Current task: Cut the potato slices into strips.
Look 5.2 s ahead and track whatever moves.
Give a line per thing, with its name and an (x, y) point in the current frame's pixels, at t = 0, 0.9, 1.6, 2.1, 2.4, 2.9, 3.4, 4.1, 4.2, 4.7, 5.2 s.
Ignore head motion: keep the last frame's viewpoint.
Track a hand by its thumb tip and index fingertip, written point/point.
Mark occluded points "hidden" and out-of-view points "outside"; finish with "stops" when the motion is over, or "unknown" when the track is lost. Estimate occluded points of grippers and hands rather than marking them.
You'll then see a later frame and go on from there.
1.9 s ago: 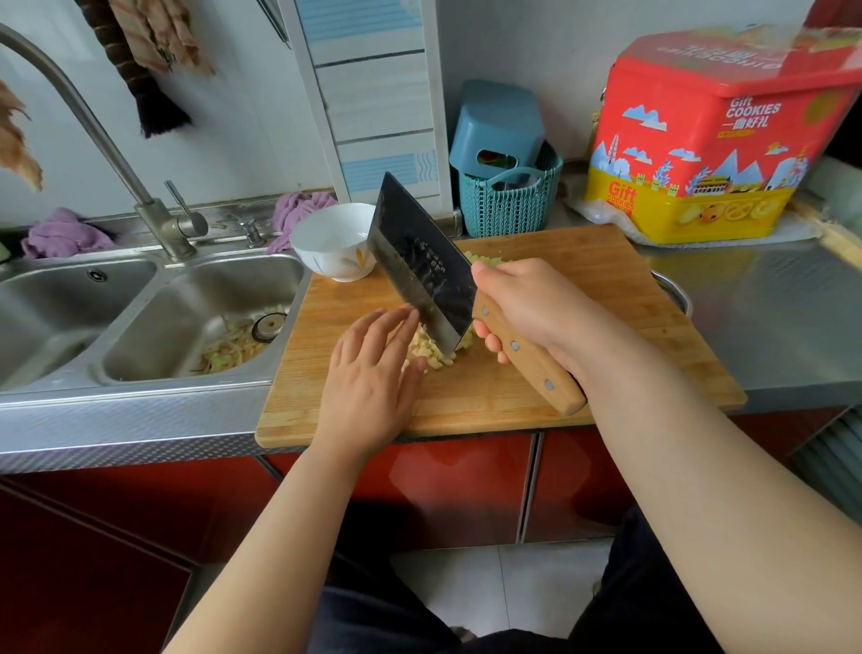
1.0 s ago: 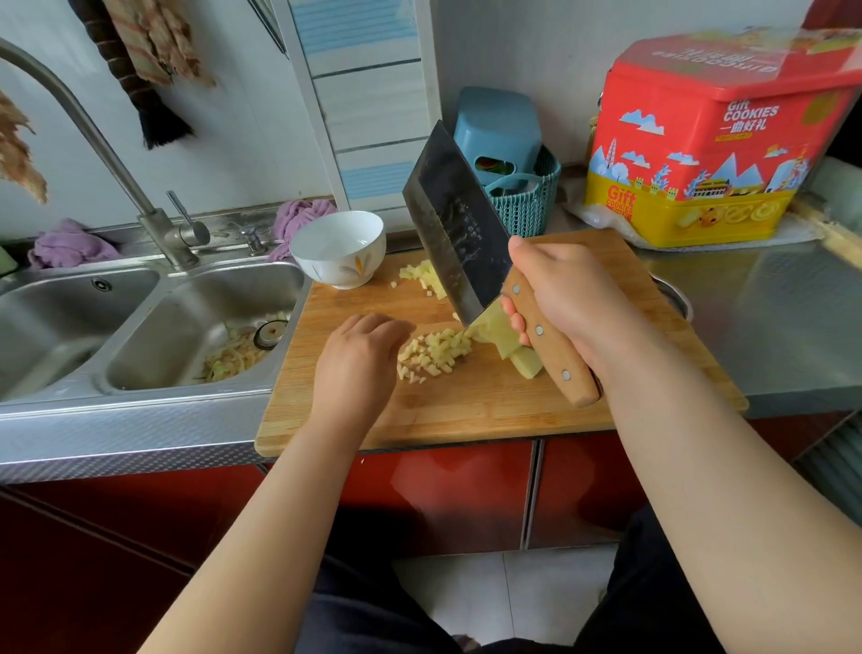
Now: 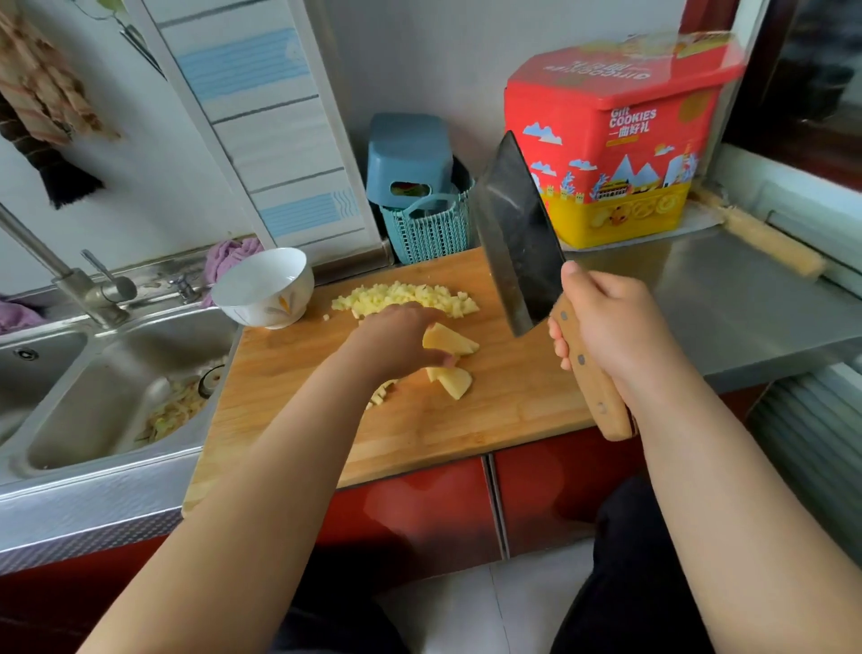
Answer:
cleaver with wooden handle: (528, 253) (521, 288) (523, 288) (520, 288) (521, 288) (522, 289) (529, 289) (524, 289) (523, 289) (518, 289) (509, 261)
stack of potato slices: (442, 338) (441, 316) (434, 334) (431, 331) (444, 332) (459, 328) (464, 330) (410, 280) (402, 297) (419, 320) (415, 317)
left hand: (452, 358)/(445, 312) (446, 332)/(435, 305) (422, 313)/(449, 322) (444, 343)/(419, 299) (449, 351)/(444, 300) (449, 355)/(473, 290) (456, 352)/(473, 313) (427, 312)/(410, 272) (420, 326)/(400, 288) (433, 346)/(413, 316) (437, 335)/(421, 316)
right hand: (565, 259)/(557, 319) (553, 296)/(547, 349) (558, 296)/(550, 348) (553, 296)/(547, 347) (556, 295)/(550, 349) (560, 294)/(553, 347) (568, 294)/(558, 343) (560, 296)/(552, 349) (557, 296)/(551, 349) (555, 296)/(548, 347) (525, 298)/(539, 327)

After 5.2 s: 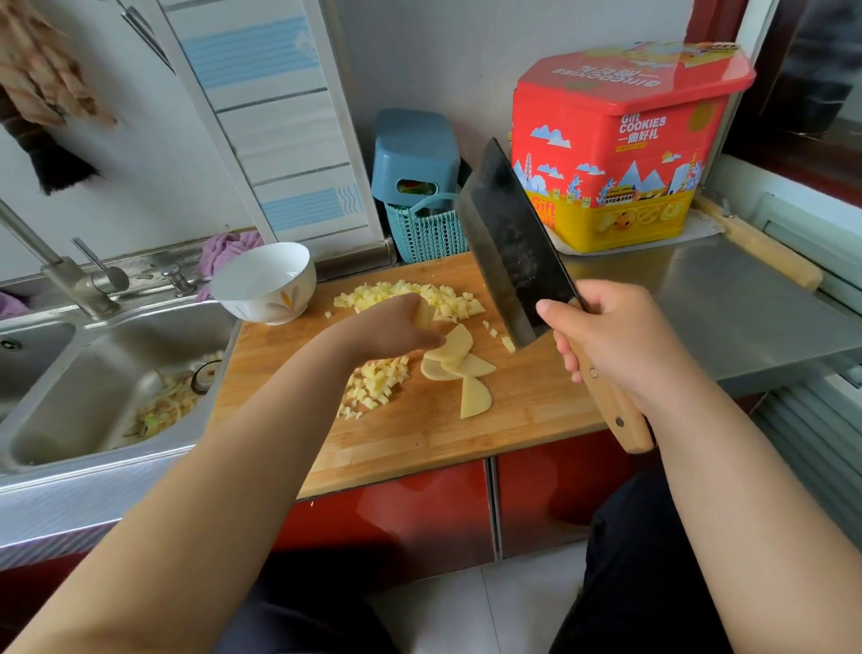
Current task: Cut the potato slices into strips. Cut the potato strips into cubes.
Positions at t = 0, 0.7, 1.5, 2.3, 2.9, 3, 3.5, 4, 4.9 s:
cleaver with wooden handle: (525, 263) (346, 389) (364, 306) (394, 266) (449, 316) (454, 322) (464, 310) (482, 306) (403, 304)
stack of potato slices: (424, 317) (118, 333) (234, 350) (347, 396) (348, 397) (348, 397) (348, 397) (348, 397) (318, 405)
left hand: (444, 336)/(427, 316) (161, 288)/(164, 300) (280, 324)/(273, 338) (390, 413)/(368, 374) (436, 299)/(448, 255) (447, 295)/(463, 253) (441, 294)/(439, 260) (385, 275)/(384, 273) (357, 399)/(331, 355)
right hand: (540, 300)/(554, 331) (384, 369)/(388, 380) (399, 297)/(416, 294) (431, 264)/(437, 242) (457, 331)/(449, 295) (457, 341)/(459, 309) (483, 340)/(498, 307) (524, 340)/(540, 307) (440, 330)/(449, 325)

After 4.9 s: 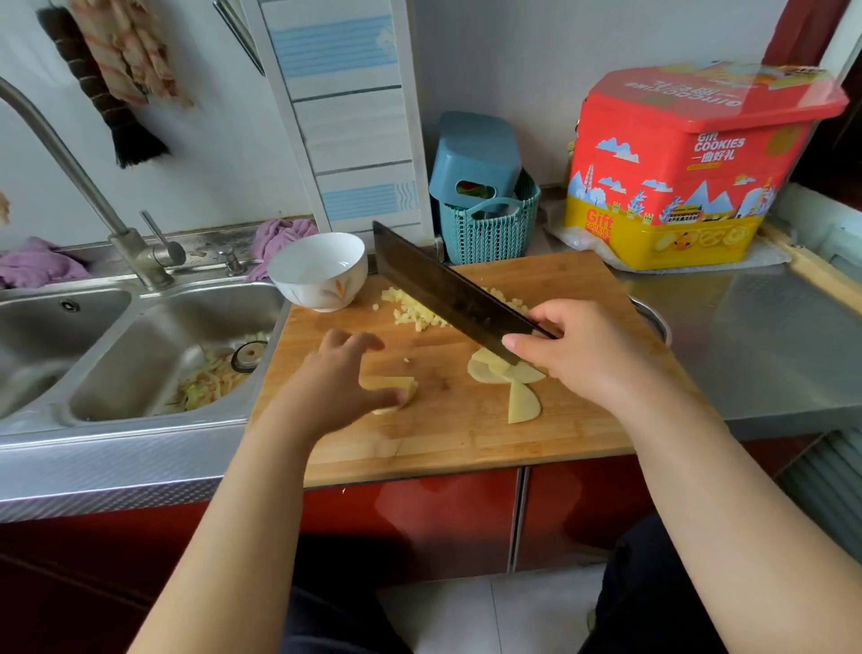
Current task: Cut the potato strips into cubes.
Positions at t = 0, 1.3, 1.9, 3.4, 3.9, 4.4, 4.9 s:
cleaver with wooden handle: (465, 303) (396, 346) (393, 333) (383, 355) (396, 353) (376, 357) (387, 358)
left hand: (406, 393)/(382, 347) (404, 405)/(388, 383) (390, 384)/(388, 383) (380, 393)/(383, 393) (378, 395)/(377, 397) stops
right hand: (501, 332)/(509, 328) (438, 365)/(447, 366) (448, 353)/(453, 362) (441, 362)/(445, 370) (451, 374)/(461, 387) (431, 364)/(438, 378) (444, 379)/(449, 388)

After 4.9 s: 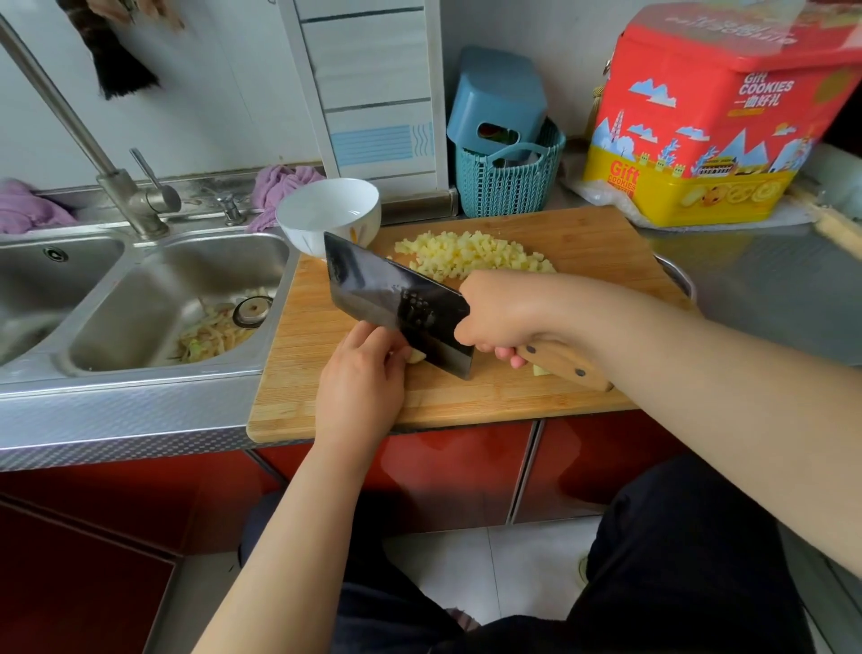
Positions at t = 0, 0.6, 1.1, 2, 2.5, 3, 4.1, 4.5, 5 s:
cleaver with wooden handle: (414, 306) (395, 303) (400, 315) (390, 295) (417, 365) (397, 386) (470, 293) (462, 295) (445, 295)
stack of potato slices: (415, 355) (413, 359) (408, 360) (409, 350) (420, 331) (422, 336) (412, 335) (418, 338) (419, 339)
left hand: (401, 347)/(398, 352) (396, 351)/(394, 353) (396, 351)/(394, 354) (271, 244)/(274, 246) (391, 341)/(404, 347) (398, 341)/(408, 346) (418, 359)/(417, 292) (440, 340)/(391, 308) (450, 345)/(393, 312)
right hand: (472, 329)/(477, 338) (454, 320)/(463, 336) (450, 331)/(460, 346) (423, 319)/(444, 325) (423, 385)/(438, 352) (413, 410)/(423, 380) (505, 288)/(501, 308) (494, 272)/(487, 282) (473, 277)/(483, 302)

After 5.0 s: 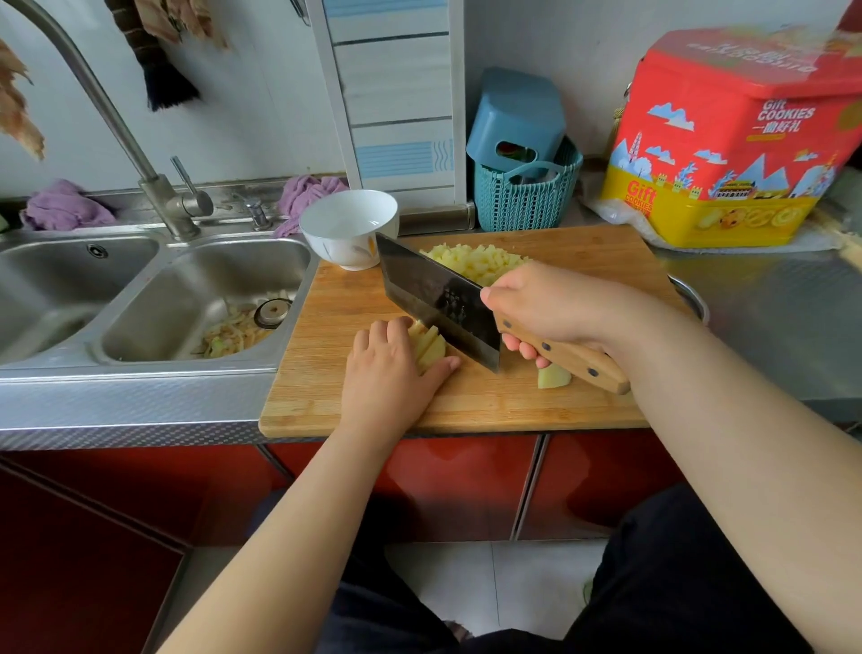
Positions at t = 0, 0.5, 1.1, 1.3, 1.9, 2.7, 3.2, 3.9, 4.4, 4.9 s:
cleaver with wooden handle: (453, 305) (453, 289) (431, 307) (442, 299) (431, 306) (424, 304) (427, 312) (419, 311) (433, 312) (415, 312)
stack of potato slices: (427, 347) (425, 352) (425, 354) (429, 351) (425, 360) (435, 362) (426, 364) (432, 367) (415, 369) (428, 369)
left hand: (456, 354)/(404, 320) (443, 349)/(429, 344) (438, 349)/(428, 342) (442, 351)/(428, 341) (434, 355)/(424, 348) (426, 357)/(421, 353) (430, 357)/(421, 352) (422, 360)/(418, 358) stops
right hand: (481, 289)/(489, 314) (494, 318)/(504, 320) (479, 328)/(482, 324) (489, 327)/(496, 330) (476, 324)/(485, 335) (473, 324)/(486, 338) (476, 334)/(487, 347) (469, 330)/(476, 335) (484, 336)/(491, 338) (465, 331)/(475, 338)

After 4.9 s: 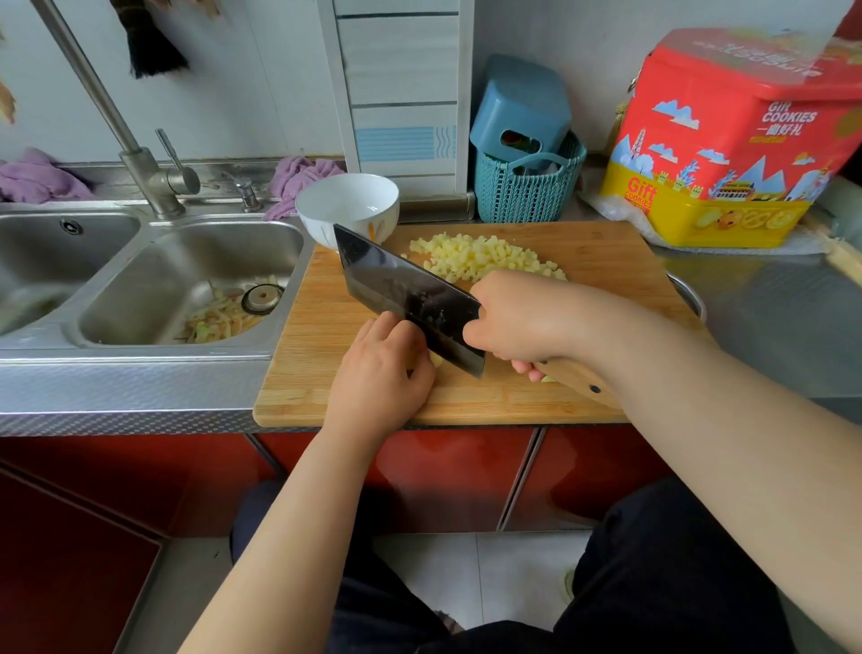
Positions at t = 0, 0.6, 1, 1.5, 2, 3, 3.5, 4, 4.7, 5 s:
cleaver with wooden handle: (423, 301) (443, 295) (418, 301) (425, 309) (417, 301) (435, 306) (470, 274) (440, 284) (422, 326) (438, 292)
stack of potato slices: (431, 360) (424, 358) (420, 361) (412, 363) (417, 361) (423, 359) (458, 357) (458, 357) hidden hidden
left hand: (420, 351)/(414, 350) (419, 350)/(413, 350) (414, 355)/(410, 355) (417, 357)/(409, 356) (407, 358)/(401, 358) (421, 360)/(419, 355) (450, 349)/(443, 318) (334, 309)/(340, 301) (348, 325)/(355, 315) (354, 325)/(359, 318)
right hand: (473, 322)/(484, 329) (492, 321)/(500, 333) (471, 327)/(479, 336) (476, 333)/(488, 346) (475, 323)/(485, 336) (477, 340)/(479, 342) (504, 327)/(508, 326) (497, 321)/(508, 316) (481, 332)/(495, 328) (496, 293)/(507, 293)

